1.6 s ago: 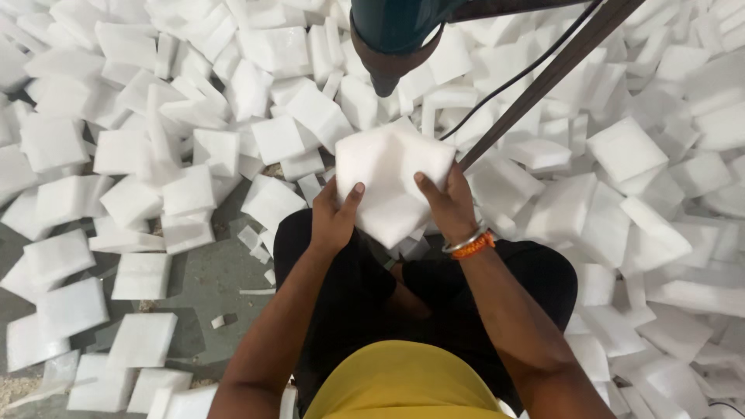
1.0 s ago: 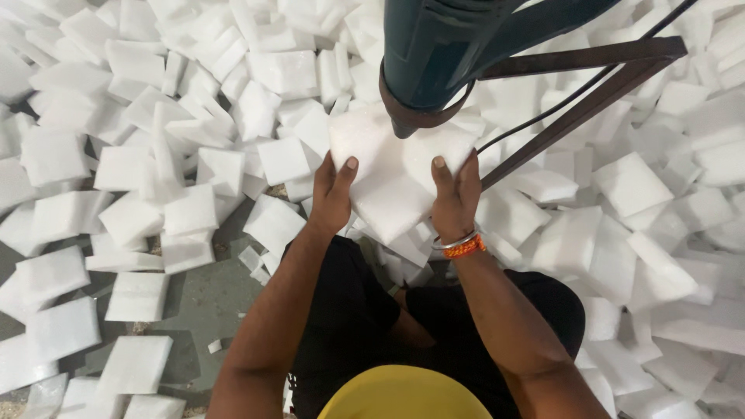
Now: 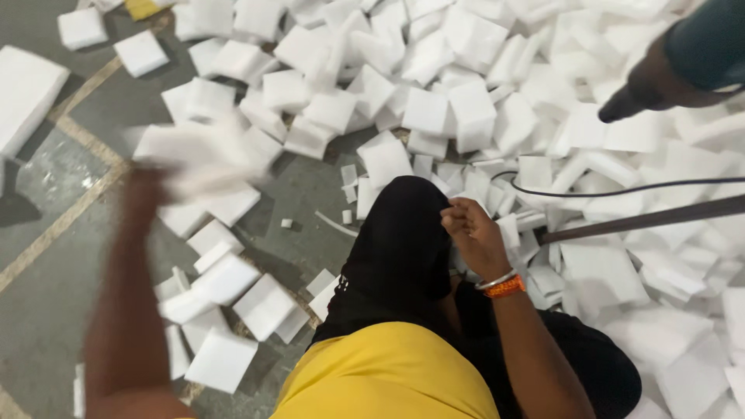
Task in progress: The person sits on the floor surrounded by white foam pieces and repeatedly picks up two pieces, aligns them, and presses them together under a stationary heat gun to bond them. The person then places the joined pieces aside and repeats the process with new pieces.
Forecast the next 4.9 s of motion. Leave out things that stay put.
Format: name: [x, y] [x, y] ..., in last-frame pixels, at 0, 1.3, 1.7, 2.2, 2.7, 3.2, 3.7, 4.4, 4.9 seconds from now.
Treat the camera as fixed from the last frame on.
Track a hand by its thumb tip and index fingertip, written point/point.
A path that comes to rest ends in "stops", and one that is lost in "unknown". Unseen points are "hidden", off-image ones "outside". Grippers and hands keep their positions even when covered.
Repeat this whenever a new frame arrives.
flat white foam square: [233, 203] [280, 225] [401, 208] [437, 267] [400, 198] [462, 234] [461, 235] [454, 232] [461, 229]
L-shaped white foam piece: hidden hidden [420, 160] [424, 220] [428, 275] [513, 251] [508, 260] [507, 247] [512, 252]
left hand: [175, 164]/[154, 146] [286, 247]/[263, 218] [373, 226]/[387, 193] [436, 250]/[446, 207] [399, 193]/[382, 158] [457, 239]/[463, 210] [463, 236]/[472, 194] [465, 229]/[464, 196] [476, 240]/[472, 195]
right hand: [448, 219]/[452, 201] [487, 251]/[486, 244] [490, 256]/[500, 238] [486, 272]/[477, 254] [433, 290]/[451, 259] [510, 261]/[553, 240] [517, 273]/[556, 249] [512, 260]/[556, 244] [520, 266]/[553, 245]

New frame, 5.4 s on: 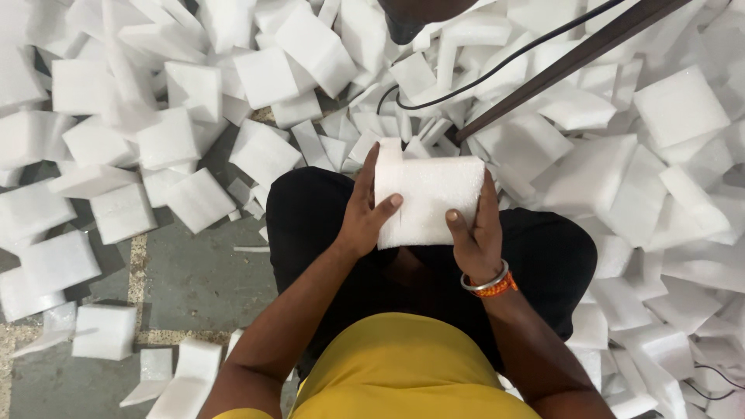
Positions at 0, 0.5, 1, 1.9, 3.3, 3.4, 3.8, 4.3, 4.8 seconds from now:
flat white foam square: [389, 192] [376, 102] [372, 49] [390, 180] [383, 83] [382, 74] [379, 81] [382, 144] [391, 157]
L-shaped white foam piece: [441, 201] [430, 102] [430, 58] [434, 173] [433, 84] [434, 77] [425, 82] [427, 138] [429, 155]
left hand: [400, 194]/[375, 147] [363, 65]/[387, 58] outside [381, 155]/[382, 123] [373, 50]/[367, 10] [369, 23]/outside [354, 34]/outside [374, 134]/[364, 98] [418, 211]/[400, 157]
right hand: [449, 208]/[478, 166] [453, 79]/[461, 49] outside [443, 172]/[464, 132] [480, 35]/outside [486, 11]/outside [465, 32]/outside [442, 126]/[467, 89] [441, 140]/[459, 108]

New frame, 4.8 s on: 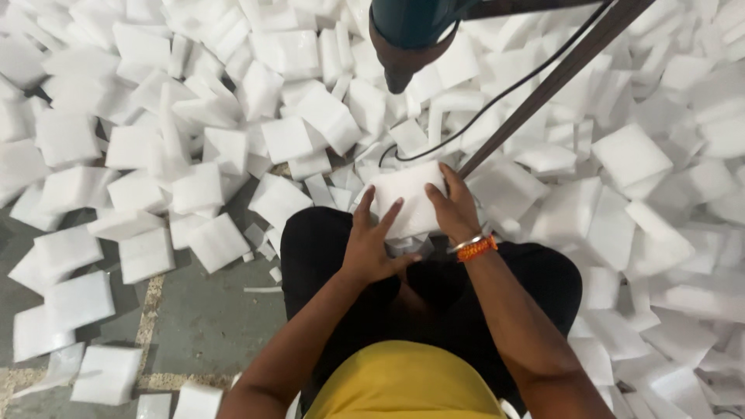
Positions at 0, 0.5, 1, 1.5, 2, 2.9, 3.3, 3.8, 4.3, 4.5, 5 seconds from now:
flat white foam square: [382, 200] [366, 166] [354, 121] [361, 169] [359, 207] hidden hidden hidden hidden hidden hidden
L-shaped white foam piece: [413, 198] [412, 183] [413, 154] [414, 192] [409, 228] hidden hidden hidden hidden hidden hidden
L-shaped white foam piece: [196, 402] [196, 402] [196, 402] [196, 402] [196, 402] [196, 402] [196, 402] [184, 416] [191, 332] [208, 299] [320, 275]
left hand: [406, 244]/[389, 198] [364, 181]/[359, 174] [345, 141]/[345, 122] [355, 188]/[349, 164] [358, 230]/[351, 202] outside outside outside [151, 384]/[164, 376] [176, 358]/[200, 339] [253, 330]/[223, 322]
right hand: [423, 186]/[437, 162] [416, 172]/[432, 145] [445, 136]/[454, 107] [434, 179]/[440, 149] [424, 211]/[428, 180] [346, 245]/[341, 231] [353, 244]/[349, 233] [363, 238]/[358, 229] [377, 250]/[374, 240] [346, 281]/[340, 254] [329, 294]/[304, 256]

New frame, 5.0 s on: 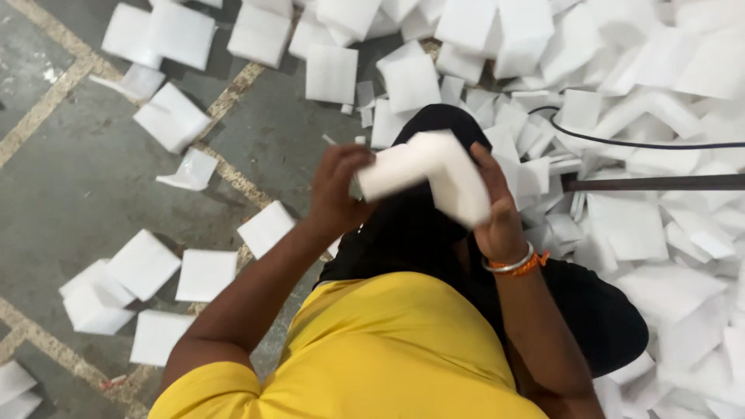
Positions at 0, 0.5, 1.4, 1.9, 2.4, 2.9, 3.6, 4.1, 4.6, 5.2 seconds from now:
L-shaped white foam piece: [427, 172] [444, 204] [488, 227] [471, 238] [551, 246] [544, 237] [553, 226] [611, 145] [616, 128] [571, 183]
flat white foam square: [268, 229] [268, 229] [295, 229] [386, 104] [541, 187] [539, 199] [553, 188] [606, 91] [631, 72] [583, 162]
left hand: [384, 185]/[369, 159] [416, 214]/[420, 196] [294, 238]/[273, 196] [382, 107]/[370, 87] [525, 189]/[516, 145] [541, 213]/[540, 161] [561, 186]/[562, 148] [619, 54]/[639, 73] [649, 10]/[665, 21] [580, 139]/[593, 106]
right hand: [499, 205]/[473, 148] [457, 224]/[493, 177] [507, 233]/[514, 206] [483, 269]/[495, 241] [581, 260]/[623, 248] [578, 254]/[643, 242] [606, 236]/[646, 215] [720, 120]/[740, 88] [736, 97]/outside [625, 190]/[679, 168]

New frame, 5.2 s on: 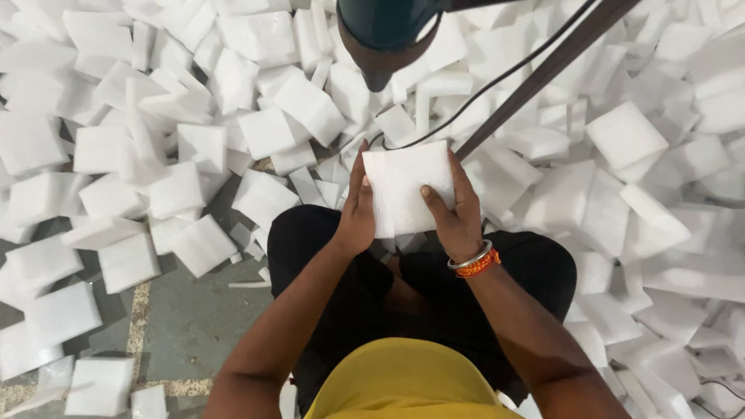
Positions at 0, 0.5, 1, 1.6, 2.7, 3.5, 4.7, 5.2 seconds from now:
L-shaped white foam piece: [417, 187] [427, 202] [428, 197] [416, 160] [425, 154] [422, 180] [401, 152] [401, 194]
flat white foam square: [377, 193] [386, 207] [384, 196] [371, 166] [385, 163] [383, 184] [336, 118] [346, 169]
left hand: [367, 177]/[363, 144] [393, 213]/[372, 165] [396, 214]/[368, 164] [367, 168]/[368, 149] [376, 166]/[370, 128] [417, 242]/[394, 184] [329, 128]/[330, 105] [346, 174]/[338, 151]
right hand: [424, 189]/[445, 149] [443, 191]/[450, 163] [441, 212]/[455, 167] [433, 156]/[444, 125] [439, 154]/[456, 115] [426, 186]/[452, 148] [429, 134]/[434, 102] [417, 189]/[424, 156]

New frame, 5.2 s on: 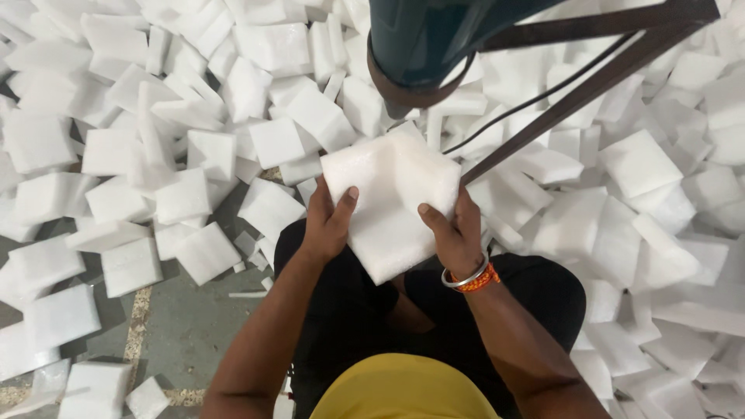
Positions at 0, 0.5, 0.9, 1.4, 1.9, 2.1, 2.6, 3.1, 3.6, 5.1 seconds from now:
L-shaped white foam piece: [407, 209] [407, 238] [389, 258] [384, 255] [383, 196] [393, 190] [413, 141] [412, 115] [413, 110] [324, 257]
flat white foam square: [355, 184] [357, 228] [340, 262] [334, 259] [350, 222] [358, 217] [368, 154] [364, 125] [369, 118] [273, 254]
left hand: [355, 189]/[348, 166] [359, 249]/[340, 216] [348, 296]/[323, 268] [344, 285]/[310, 260] [351, 296]/[292, 233] [352, 239]/[343, 202] [356, 157]/[383, 147] [345, 123]/[383, 118] [347, 111]/[388, 104] [280, 273]/[218, 255]
right hand: [424, 205]/[431, 173] [413, 241]/[413, 210] [392, 263]/[393, 239] [389, 256]/[409, 202] [384, 229]/[400, 192] [396, 223]/[420, 187] [437, 151]/[452, 129] [441, 117]/[456, 97] [444, 114]/[471, 88] [353, 264]/[368, 217]

